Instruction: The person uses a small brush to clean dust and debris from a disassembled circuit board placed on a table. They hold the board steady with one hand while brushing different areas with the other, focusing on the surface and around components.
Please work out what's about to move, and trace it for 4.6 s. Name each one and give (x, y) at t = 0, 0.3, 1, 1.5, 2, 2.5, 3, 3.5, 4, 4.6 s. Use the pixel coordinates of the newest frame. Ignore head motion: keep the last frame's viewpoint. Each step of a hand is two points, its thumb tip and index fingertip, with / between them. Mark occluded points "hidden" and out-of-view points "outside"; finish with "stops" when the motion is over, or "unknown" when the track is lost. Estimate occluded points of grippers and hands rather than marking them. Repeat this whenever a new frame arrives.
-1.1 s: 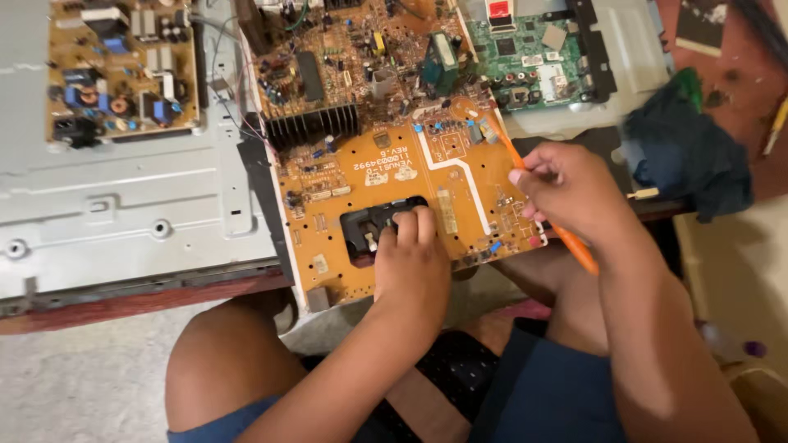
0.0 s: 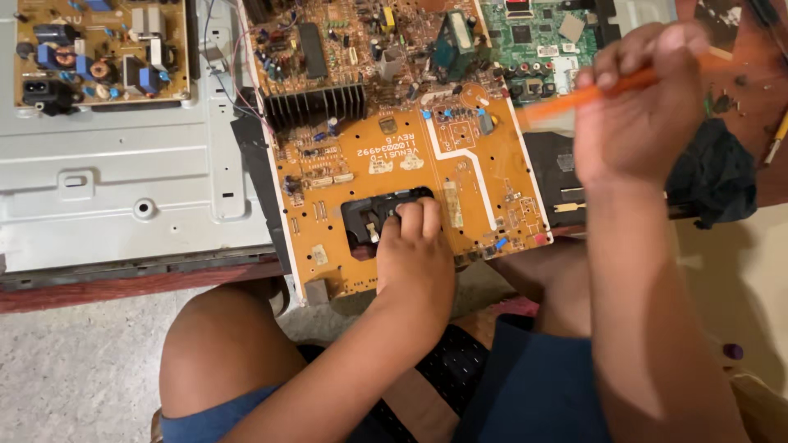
orange-handled brush: (646, 78) (621, 84) (611, 85) (607, 95) (602, 102) (602, 108) (608, 96) (591, 94) (617, 153) (583, 207)
right hand: (681, 41)/(654, 70) (639, 38)/(599, 107) (616, 51)/(587, 113) (623, 55)/(591, 120) (625, 65)/(589, 127) (602, 76)/(570, 127) (616, 59)/(585, 117) (586, 61)/(567, 110) (595, 134)/(597, 119) (575, 218)/(564, 211)

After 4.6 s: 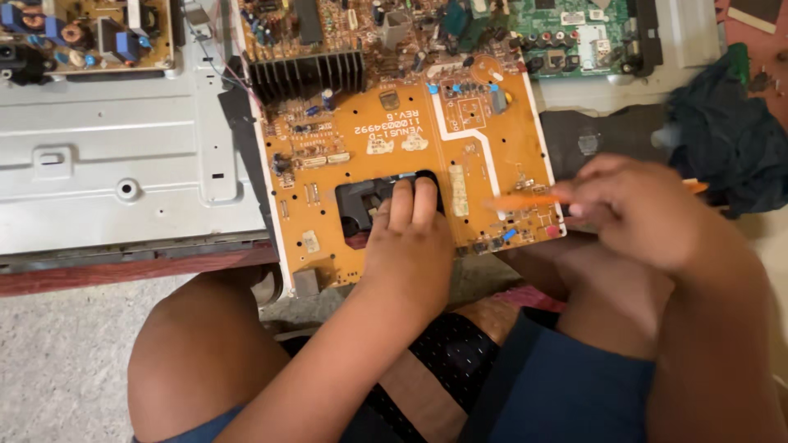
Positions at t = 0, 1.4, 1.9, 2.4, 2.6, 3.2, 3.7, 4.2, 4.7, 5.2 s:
orange-handled brush: (597, 194) (702, 125) (680, 137) (670, 133) (681, 132) (677, 121) (659, 142) (659, 121) (698, 125) (661, 122)
left hand: (432, 256)/(421, 207) (438, 261)/(435, 221) (440, 250)/(435, 214) (437, 250)/(435, 211) (441, 247)/(437, 212) (459, 223)/(482, 169) (480, 228)/(485, 194) (484, 248)/(509, 185) (486, 251)/(505, 183) (482, 242)/(504, 190)
right hand: (587, 207)/(576, 198) (736, 91)/(699, 143) (695, 114)/(677, 161) (670, 118)/(670, 157) (679, 117)/(683, 152) (637, 119)/(639, 158) (602, 151)/(608, 187) (635, 114)/(636, 150) (724, 100)/(687, 158) (648, 113)/(636, 162)

